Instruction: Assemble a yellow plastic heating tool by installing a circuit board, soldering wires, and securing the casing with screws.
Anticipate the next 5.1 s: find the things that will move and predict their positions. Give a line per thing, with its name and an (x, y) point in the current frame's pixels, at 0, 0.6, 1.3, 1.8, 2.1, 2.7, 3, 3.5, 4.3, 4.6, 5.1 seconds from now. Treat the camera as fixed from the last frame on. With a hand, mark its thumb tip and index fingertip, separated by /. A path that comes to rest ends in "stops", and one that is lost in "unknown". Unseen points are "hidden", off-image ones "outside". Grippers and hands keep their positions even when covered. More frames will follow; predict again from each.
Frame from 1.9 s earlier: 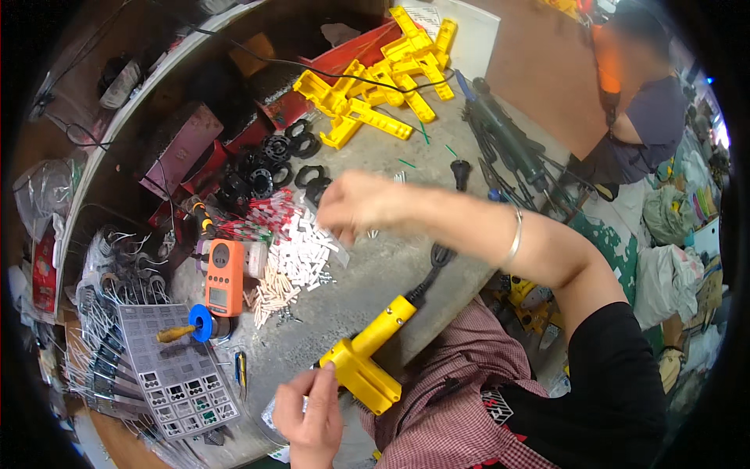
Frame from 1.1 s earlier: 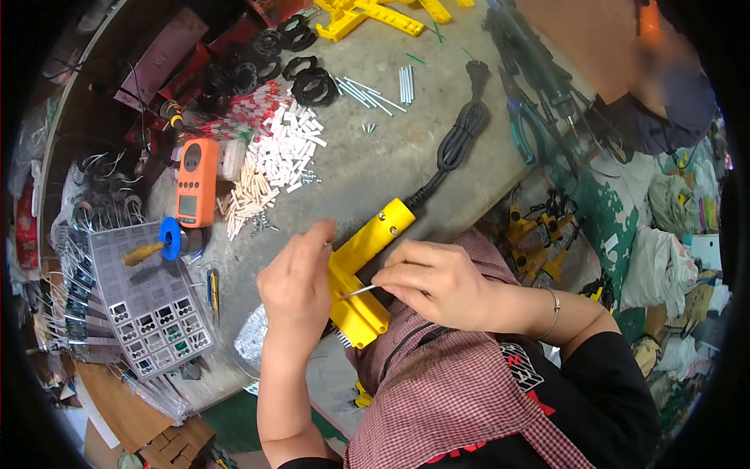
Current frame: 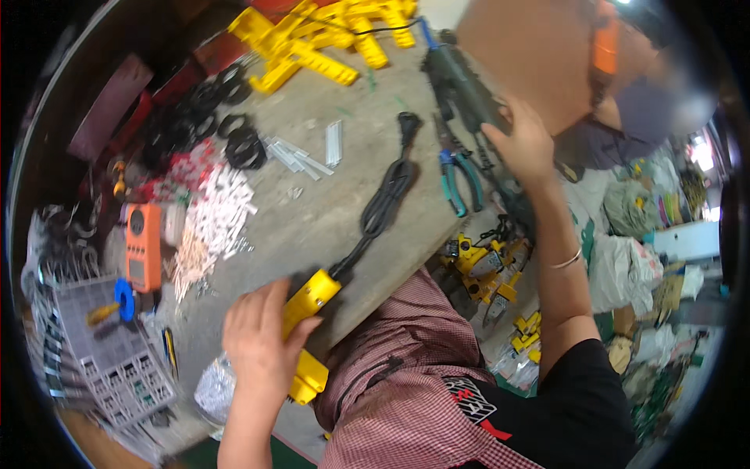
yellow heating tool with metal plate and black cord: (293, 321) (282, 326) (279, 333) (275, 330) (273, 336) (264, 318) (268, 312) (264, 314) (278, 304) (275, 308) (268, 331)
dark green electric screwdriver: (475, 103) (466, 119) (229, 335) (234, 343) (244, 358) (245, 439) outside (236, 466) (245, 450) (208, 458) (322, 209)
left hand: (307, 322)/(284, 283) (319, 314)/(301, 293) (323, 310)/(314, 297) (328, 308)/(311, 292) (318, 310)/(312, 299) (329, 360)/(298, 322) (321, 349)/(299, 323) (305, 347)/(297, 330) (339, 342)/(308, 323) (341, 361)/(306, 328) (278, 364)/(233, 338)
right hand: (487, 127)/(499, 96) (487, 113)/(420, 58) (262, 332)/(271, 303) (283, 360)/(284, 301) (301, 383)/(291, 325) outside/(235, 415) outside outside/(267, 466) outside/(282, 453) outside/(257, 467) (363, 131)/(321, 142)

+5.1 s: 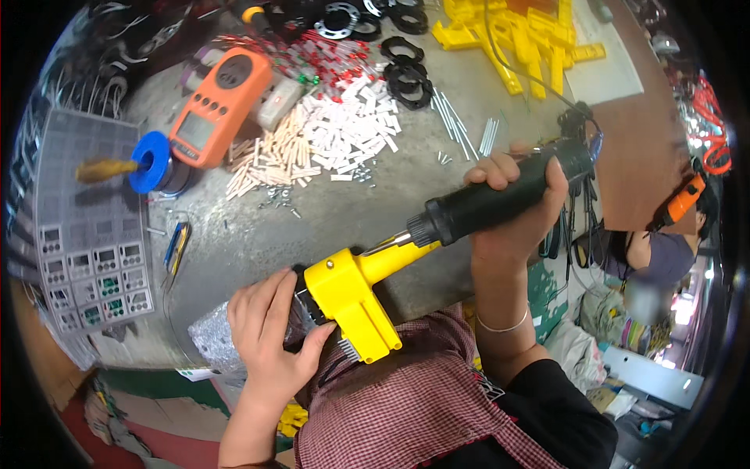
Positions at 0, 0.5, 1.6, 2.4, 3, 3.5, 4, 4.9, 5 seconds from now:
yellow heating tool with metal plate and black cord: (340, 285) (333, 293) (335, 302) (336, 289) stops
dark green electric screwdriver: (492, 199) (517, 125) (447, 200) (490, 242) (472, 243) (457, 246) (269, 349) (684, 162) (605, 109)
left hand: (331, 324)/(292, 277) (328, 324)/(279, 280) (318, 338)/(283, 285) (329, 326)/(282, 274) (331, 326)/(285, 276) (339, 324)/(295, 275) (359, 277)/(311, 223) (343, 305)/(296, 254) (311, 349)/(258, 288)
right hand: (560, 165)/(522, 146) (551, 165)/(508, 148) (549, 148)/(509, 146) (581, 200)/(545, 183) (562, 211)/(531, 200) (574, 204)/(536, 190) outside/(352, 222) (629, 84)/(576, 50) (584, 112)/(596, 88)

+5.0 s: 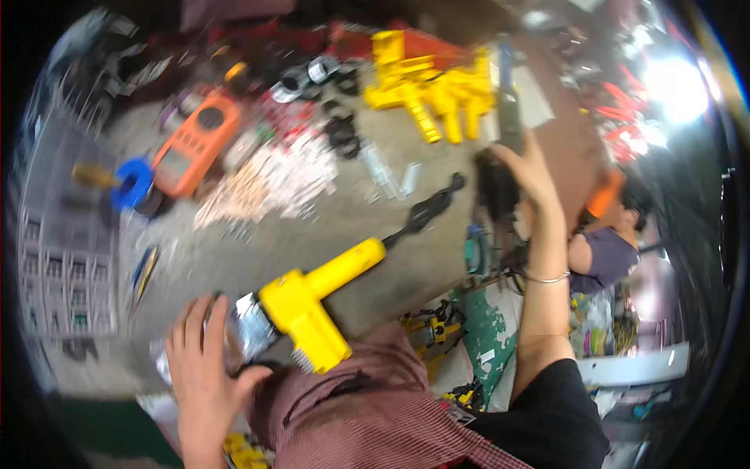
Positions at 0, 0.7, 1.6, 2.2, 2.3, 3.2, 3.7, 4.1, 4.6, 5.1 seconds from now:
yellow heating tool with metal plate and black cord: (291, 303) (294, 314) (291, 348) (297, 296) (299, 289) (300, 288) (293, 294) (312, 278) (409, 293) outside
dark green electric screwdriver: (507, 135) (501, 167) (502, 181) stops
teal-handled pliers: (475, 244) (475, 244) (475, 244) (478, 240) (479, 240) (474, 299) (465, 269) (487, 234) stops
left hand: (269, 366)/(220, 302) (236, 351)/(230, 309) (249, 383)/(236, 370) (238, 350)/(226, 295) (237, 350)/(228, 295) (235, 343)/(225, 289) (236, 345)/(224, 293) (332, 296)/(337, 245) (454, 325)/(416, 187) unknown
right hand: (497, 145)/(510, 124) (489, 201)/(499, 186) (447, 177)/(445, 180) (479, 242)/(495, 224) (474, 248)/(492, 227) (461, 315)/(469, 275) (448, 288)/(452, 246) (479, 253)/(499, 227) (480, 152)/(492, 121) (353, 187)/(341, 162)

